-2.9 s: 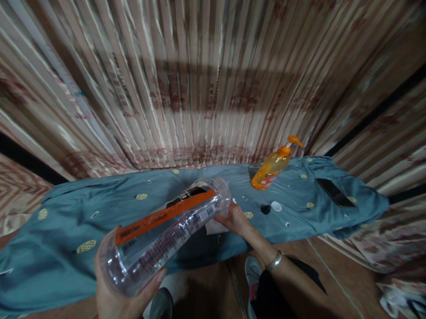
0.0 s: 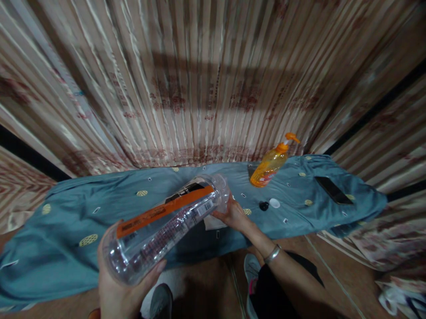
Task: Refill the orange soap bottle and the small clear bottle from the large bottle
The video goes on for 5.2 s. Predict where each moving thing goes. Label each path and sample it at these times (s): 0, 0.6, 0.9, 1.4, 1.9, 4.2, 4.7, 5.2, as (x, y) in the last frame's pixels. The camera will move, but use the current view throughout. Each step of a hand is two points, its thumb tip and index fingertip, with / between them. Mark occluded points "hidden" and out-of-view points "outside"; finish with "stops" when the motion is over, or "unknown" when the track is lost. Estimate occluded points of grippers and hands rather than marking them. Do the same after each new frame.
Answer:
left hand: (156, 253)/(117, 225) (160, 256)/(117, 224) (162, 255)/(109, 221) stops
right hand: (210, 213)/(216, 187) (211, 213)/(214, 190) (211, 212)/(213, 196) stops

